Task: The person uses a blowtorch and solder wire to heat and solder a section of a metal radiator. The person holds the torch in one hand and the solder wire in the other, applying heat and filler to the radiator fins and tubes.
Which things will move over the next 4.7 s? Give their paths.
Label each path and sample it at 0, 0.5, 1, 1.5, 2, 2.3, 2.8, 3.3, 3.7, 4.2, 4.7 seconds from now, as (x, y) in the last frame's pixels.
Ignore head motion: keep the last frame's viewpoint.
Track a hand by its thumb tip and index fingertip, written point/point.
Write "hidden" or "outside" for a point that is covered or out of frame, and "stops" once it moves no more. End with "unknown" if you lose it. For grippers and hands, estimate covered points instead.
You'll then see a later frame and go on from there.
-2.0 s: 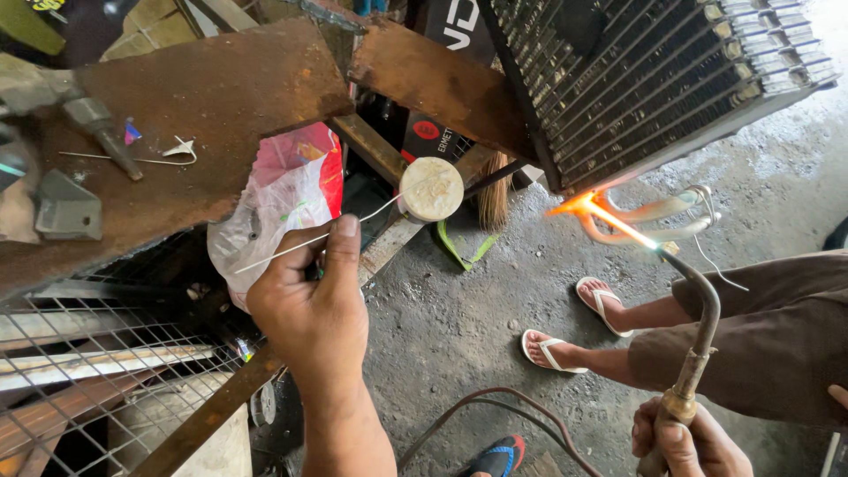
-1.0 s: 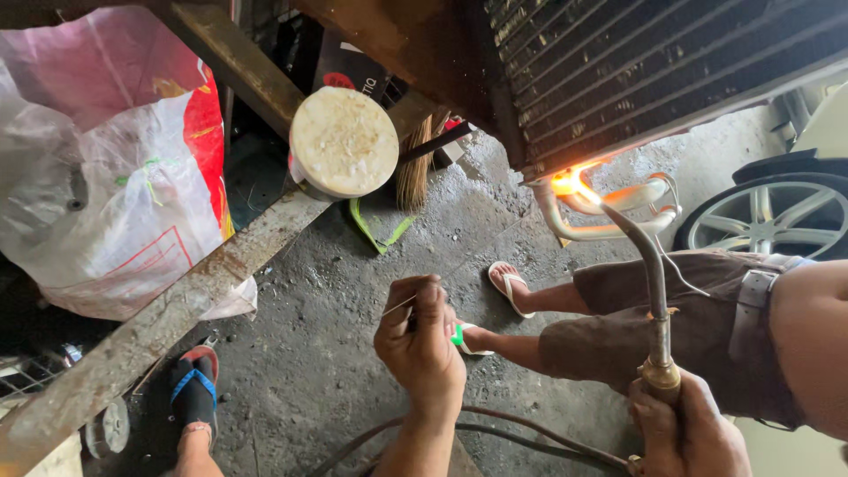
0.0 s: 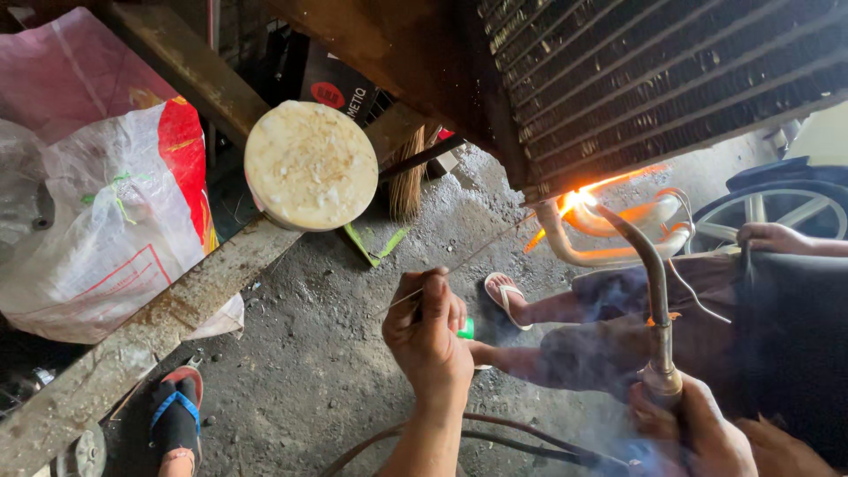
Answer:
brass gas blowtorch: (661, 338) (658, 344) (648, 345) (643, 345) (638, 345) (640, 346) (641, 347) (620, 346) (596, 343) (577, 331) (555, 334)
thin solder wire: (458, 265) (416, 333) (489, 322) (497, 329) (498, 322) (504, 315) (513, 308) (540, 316) (564, 307) (567, 281) (572, 281)
small green lighter: (465, 327) (439, 353) hidden hidden hidden hidden hidden hidden hidden hidden hidden
left hand: (436, 278)/(448, 279) (422, 326)/(422, 315) (510, 310)/(495, 290) (513, 326)/(493, 304) (514, 310)/(497, 288) (523, 301)/(508, 281) (532, 295)/(518, 274) (561, 289)/(547, 271) (574, 281)/(564, 263) (575, 261)/(577, 238) (580, 257)/(582, 235)
right hand: (647, 409)/(650, 377) (655, 412)/(661, 386) (642, 408)/(648, 384) (635, 407)/(642, 383) (633, 414)/(642, 388) (635, 413)/(642, 388) (637, 415)/(643, 390) (616, 410)/(619, 389) (601, 409)/(598, 389) (594, 397)/(583, 372) (577, 403)/(568, 374)

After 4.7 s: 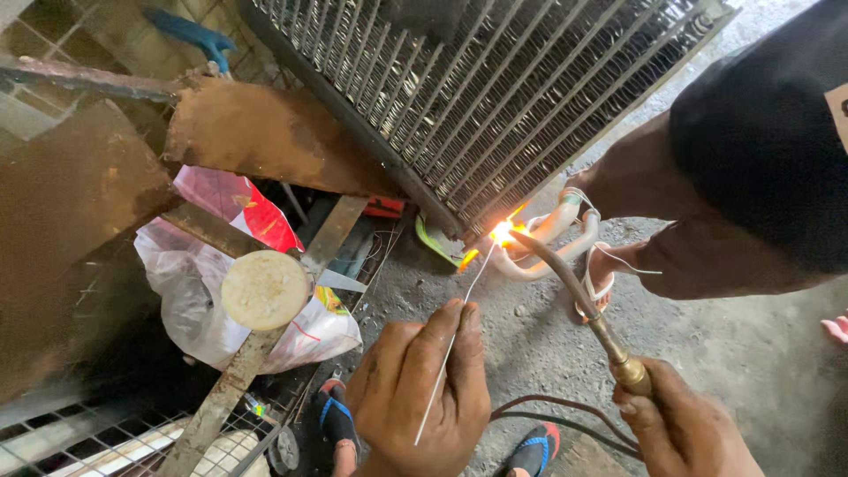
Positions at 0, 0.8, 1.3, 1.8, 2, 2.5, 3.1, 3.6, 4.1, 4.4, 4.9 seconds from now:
brass gas blowtorch: (600, 327) (583, 338) (579, 335) (580, 338) (575, 336) (575, 340) (579, 336) (579, 332) (576, 333) (570, 329) (560, 338)
thin solder wire: (452, 339) (488, 347) (385, 374) (178, 393) (172, 390) (175, 385) (413, 379) (488, 350) stops
left hand: (469, 310)/(451, 299) (503, 306)/(487, 294) (386, 444)/(372, 417) (168, 455)/(148, 441) (166, 440)/(147, 427) (173, 414)/(150, 403) (421, 411)/(400, 397) (498, 319)/(489, 315) (503, 315)/(493, 306) stops
right hand: (632, 399)/(623, 368) (614, 405)/(611, 373) (612, 404)/(610, 371) (613, 407)/(610, 374) (610, 407)/(608, 373) (607, 406)/(609, 372) (613, 405)/(614, 376) (616, 398)/(611, 365) (615, 401)/(611, 370) (618, 396)/(606, 372) (602, 399)/(591, 389)

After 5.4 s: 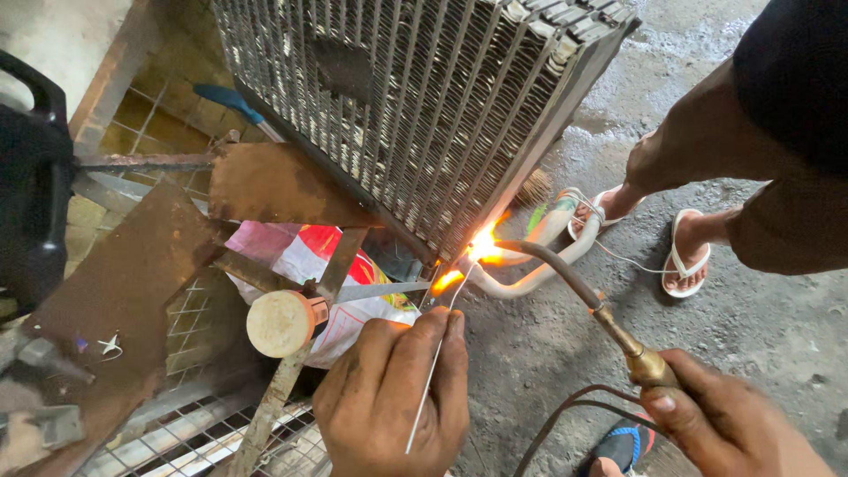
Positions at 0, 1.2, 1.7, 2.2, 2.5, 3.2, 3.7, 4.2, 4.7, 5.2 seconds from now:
brass gas blowtorch: (607, 321) (589, 315) (590, 311) (585, 313) (582, 310) (587, 308) (589, 309) (592, 303) (585, 307) (580, 311)
thin solder wire: (435, 354) (473, 366) (379, 409) (211, 389) (219, 390) (220, 387) (221, 391) (338, 406) (423, 331) (412, 357)
small green lighter: hidden hidden hidden (238, 459) (254, 458) (244, 469) (249, 466) (359, 434) hidden hidden
left hand: (455, 319)/(433, 310) (481, 318)/(462, 308) (360, 445)/(339, 426) (197, 419)/(196, 405) (203, 410)/(229, 400) (205, 437)/(201, 416) (207, 434)/(215, 412) (332, 417)/(328, 417) (428, 338)/(417, 329) (421, 369)/(404, 359)
right hand: (654, 392)/(647, 372) (633, 385)/(629, 369) (632, 382)/(626, 362) (626, 388)/(622, 360) (624, 384)/(623, 372) (626, 379)/(623, 371) (619, 382)/(615, 365) stops

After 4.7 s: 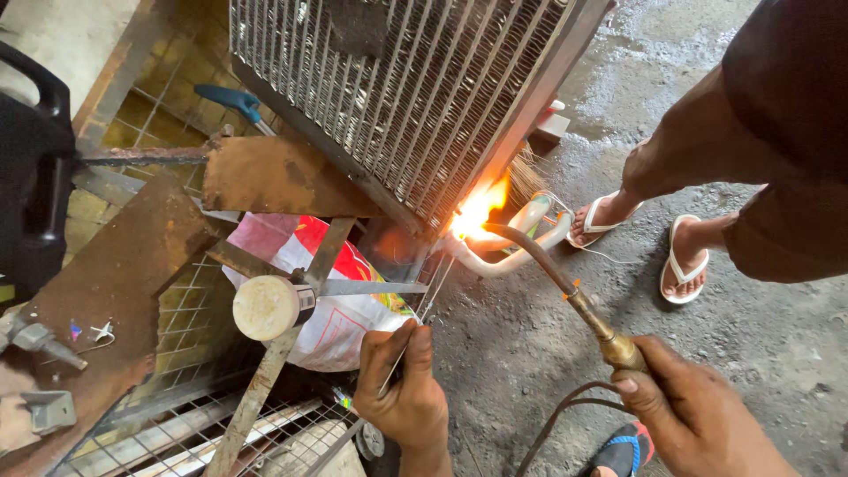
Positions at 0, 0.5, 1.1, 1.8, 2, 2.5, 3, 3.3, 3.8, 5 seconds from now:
brass gas blowtorch: (583, 307) (580, 313) (578, 310) (577, 310) (577, 313) (572, 314) (572, 311) (574, 311) (578, 303) (671, 298)
thin solder wire: (419, 326) (408, 351) (419, 331) (417, 328) (411, 335) (405, 339) (398, 345) (290, 388) (231, 384) (413, 363)
small green lighter: hidden hidden hidden hidden hidden hidden hidden (312, 452) (274, 447) hidden
left hand: (424, 333)/(413, 324) (416, 363)/(399, 353) (427, 334)/(414, 326) (425, 329)/(412, 321) (418, 332)/(408, 328) (410, 341)/(399, 339) (396, 365)/(396, 362) (294, 421)/(286, 410) (216, 411)/(248, 419) (405, 384)/(395, 377)
right hand: (620, 379)/(618, 366) (622, 382)/(620, 362) (618, 382)/(621, 359) (616, 383)/(615, 358) (615, 384)/(614, 359) (614, 384)/(614, 357) (612, 382)/(616, 353) (616, 381)/(614, 356) (612, 374)/(611, 367) (657, 355)/(645, 340)

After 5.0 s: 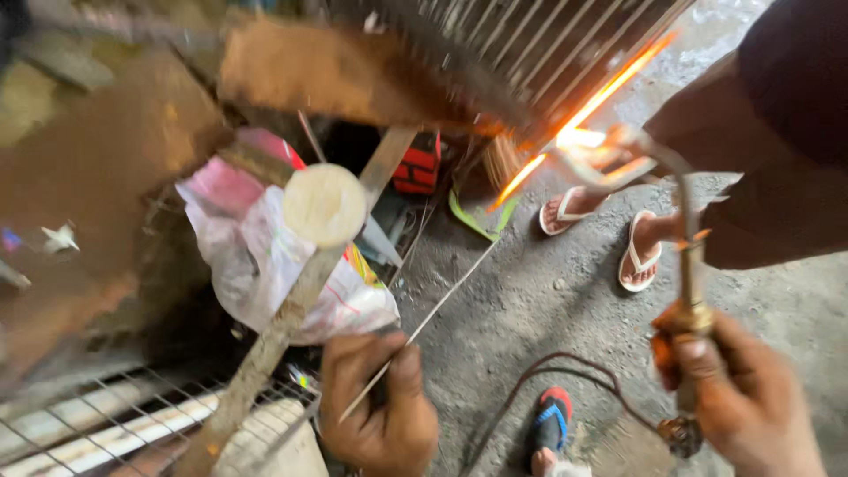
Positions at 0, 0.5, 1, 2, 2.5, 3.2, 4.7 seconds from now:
brass gas blowtorch: (692, 272) (789, 322) (655, 307) (625, 306) (620, 296) (597, 299) (585, 295)
thin solder wire: (419, 330) (441, 254) (444, 251) (343, 313) (247, 337) (348, 333) (465, 258)
left hand: (407, 356)/(395, 347) (441, 283)/(410, 275) (446, 282)/(410, 269) (405, 348)/(390, 337) (234, 421)/(240, 372) (307, 401)/(278, 380) (479, 277)/(446, 253)
right hand: (680, 332)/(658, 320) (741, 329)/(724, 317) (605, 338)/(613, 328) (578, 342)/(594, 325) (575, 341)/(587, 329) (561, 337)/(574, 321) (556, 323)/(564, 308)

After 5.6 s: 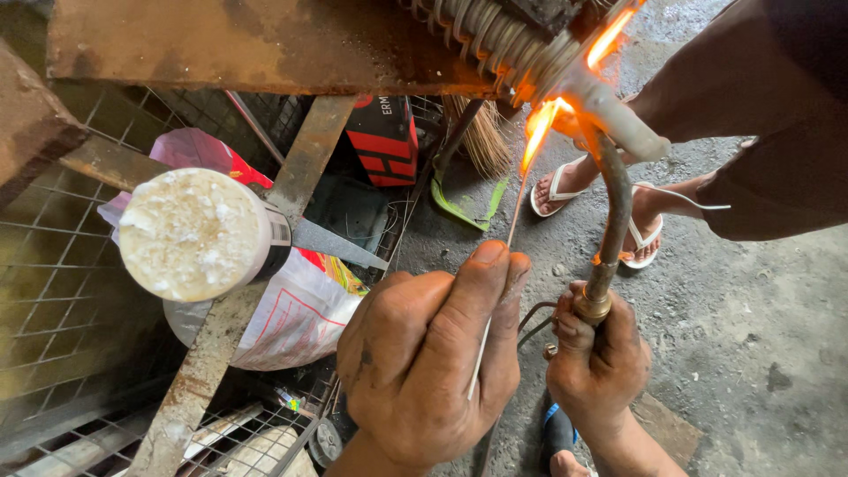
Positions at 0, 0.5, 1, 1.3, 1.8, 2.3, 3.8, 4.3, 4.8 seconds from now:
thin solder wire: (509, 246) (512, 245) (526, 241) (532, 236) (529, 250) (534, 239) (540, 223) (542, 211) (537, 222)
left hand: (523, 268)/(491, 244) (528, 262)/(495, 236) (539, 250)/(512, 232) (547, 250)/(518, 233) (541, 266)/(517, 254) (547, 259)/(522, 243) (550, 239)/(525, 218) (551, 230)/(528, 207) (540, 240)/(520, 215)

